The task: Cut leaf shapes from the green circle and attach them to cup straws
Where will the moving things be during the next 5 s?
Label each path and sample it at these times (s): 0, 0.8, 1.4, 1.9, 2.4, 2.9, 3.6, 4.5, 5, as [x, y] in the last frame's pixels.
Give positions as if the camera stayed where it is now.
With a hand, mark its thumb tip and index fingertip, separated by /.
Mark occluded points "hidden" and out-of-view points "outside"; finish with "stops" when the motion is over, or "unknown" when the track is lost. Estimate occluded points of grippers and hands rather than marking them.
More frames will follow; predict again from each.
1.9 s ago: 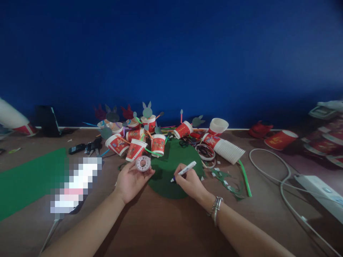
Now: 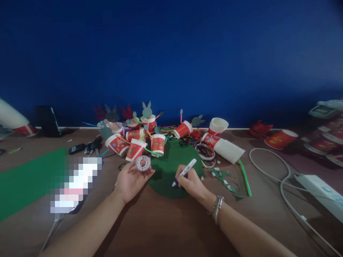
white marker with purple band: [184, 172] [181, 176] [185, 171] [179, 178] [178, 179] [179, 177] [179, 178] [179, 178] [180, 170]
right hand: [178, 178]/[178, 181] [171, 179]/[172, 181] [176, 171]/[178, 176] [171, 180]/[172, 183] [170, 181]/[171, 184] [171, 180]/[172, 183] [172, 181]/[172, 184] [171, 181]/[171, 184] [172, 169]/[171, 173]

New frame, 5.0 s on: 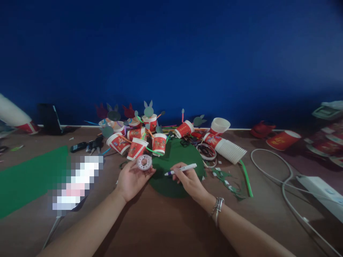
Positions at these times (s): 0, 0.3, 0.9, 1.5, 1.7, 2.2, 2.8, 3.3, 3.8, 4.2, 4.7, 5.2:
white marker with purple band: [181, 170] [181, 173] [180, 173] [180, 173] [179, 174] [180, 173] [178, 174] [177, 176] [186, 171] [181, 180] [180, 182] [183, 179]
right hand: [173, 168]/[172, 172] [173, 175]/[174, 177] [174, 177]/[174, 178] [174, 175]/[175, 177] [173, 177]/[173, 179] [173, 175]/[173, 177] [171, 177]/[171, 178] [170, 179]/[170, 180] [176, 169]/[179, 174] [171, 183]/[174, 186] [170, 184]/[173, 188] [173, 183]/[175, 186]

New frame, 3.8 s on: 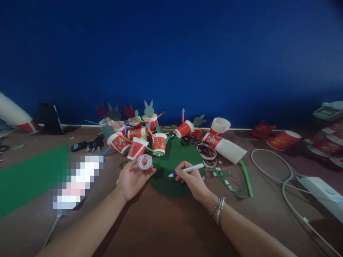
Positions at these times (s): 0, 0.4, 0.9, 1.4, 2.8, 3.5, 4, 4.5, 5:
white marker with purple band: [186, 171] [182, 180] [180, 181] [183, 179] [190, 169] [187, 176] [188, 175] [202, 163] [206, 160]
left hand: [140, 159]/[146, 159] [140, 160]/[146, 159] [140, 159]/[146, 160] [140, 159]/[146, 160] [140, 159]/[145, 159] [140, 160]/[146, 159] [140, 159]/[146, 159] [140, 160]/[146, 157] [147, 162]/[150, 162]
right hand: [176, 169]/[179, 173] [171, 183]/[174, 186] [171, 184]/[173, 187] [173, 183]/[175, 185] [180, 167]/[179, 168] [174, 177]/[182, 181] [175, 176]/[182, 180] [191, 159]/[198, 166] [194, 154]/[195, 158]

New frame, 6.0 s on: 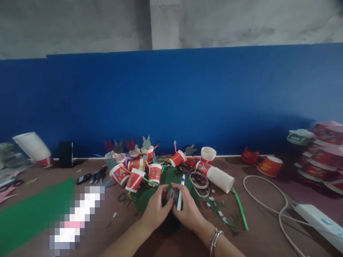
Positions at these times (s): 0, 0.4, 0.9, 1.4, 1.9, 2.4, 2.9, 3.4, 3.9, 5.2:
small clear tape roll: [172, 195] [179, 189] [179, 186] [171, 181] stops
white marker with purple band: [181, 193] [188, 187] [188, 184] [177, 177] [189, 180] [188, 180] [187, 181] [198, 176] [197, 174] [167, 169]
green paper circle: [170, 208] [170, 206] [163, 223] [163, 218] [167, 210] stops
left hand: [171, 199]/[169, 187] [174, 215]/[173, 194] [170, 243]/[171, 214] [172, 212]/[172, 199] [152, 188]/[160, 172] [156, 180]/[160, 159] [168, 163]/[169, 165] [171, 166]/[171, 167] [179, 174]/[179, 176] [166, 178]/[164, 181]
right hand: [178, 205]/[172, 188] [180, 195]/[180, 182] [181, 190]/[182, 177] [174, 184]/[172, 174] [186, 182]/[182, 177] [185, 184]/[180, 180] [185, 186]/[179, 180] [198, 169]/[188, 169] [194, 168]/[190, 174] [195, 175]/[192, 178]

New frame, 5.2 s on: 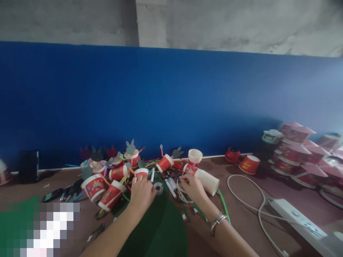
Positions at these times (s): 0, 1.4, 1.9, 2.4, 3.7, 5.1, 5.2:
green paper circle: [151, 227] hidden hidden [129, 242] [145, 162] [159, 171] [158, 170]
black-handled scissors: hidden [182, 197] [180, 206] [170, 221] [167, 207] [168, 211] [168, 211]
right hand: [182, 179]/[180, 183] [181, 199]/[179, 194] [177, 215]/[179, 206] [165, 237]/[167, 220] [163, 211]/[163, 213] [159, 214]/[160, 216] [159, 215]/[159, 216]

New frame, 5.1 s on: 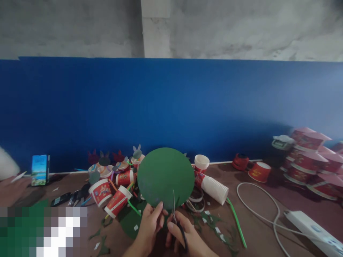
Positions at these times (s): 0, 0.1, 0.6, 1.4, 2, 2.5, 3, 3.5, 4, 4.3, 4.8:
green paper circle: [166, 178] [165, 177] [161, 174] [159, 172] [166, 174] [167, 175] [171, 187] [176, 191] [176, 193] [178, 192] [176, 197]
black-handled scissors: [176, 220] [176, 220] [177, 219] [176, 217] [180, 213] [188, 215] [195, 217] [193, 220] [192, 219] [190, 220] [188, 222]
left hand: [164, 202]/[162, 210] [164, 203]/[162, 212] [163, 202]/[161, 214] [161, 200]/[161, 214] [162, 201]/[161, 215] [164, 203]/[159, 209] [166, 205]/[162, 204] [171, 212]/[169, 208] [171, 212]/[169, 203] [172, 215]/[172, 207] [163, 204]/[160, 193]
right hand: [167, 223]/[167, 225] [167, 225]/[167, 225] [167, 223]/[169, 225] [167, 222]/[170, 226] [174, 223]/[176, 222] [186, 225]/[184, 226] [196, 230]/[193, 233] [193, 230]/[190, 235] [192, 230]/[190, 234] [190, 231]/[187, 235] [188, 238]/[188, 237]

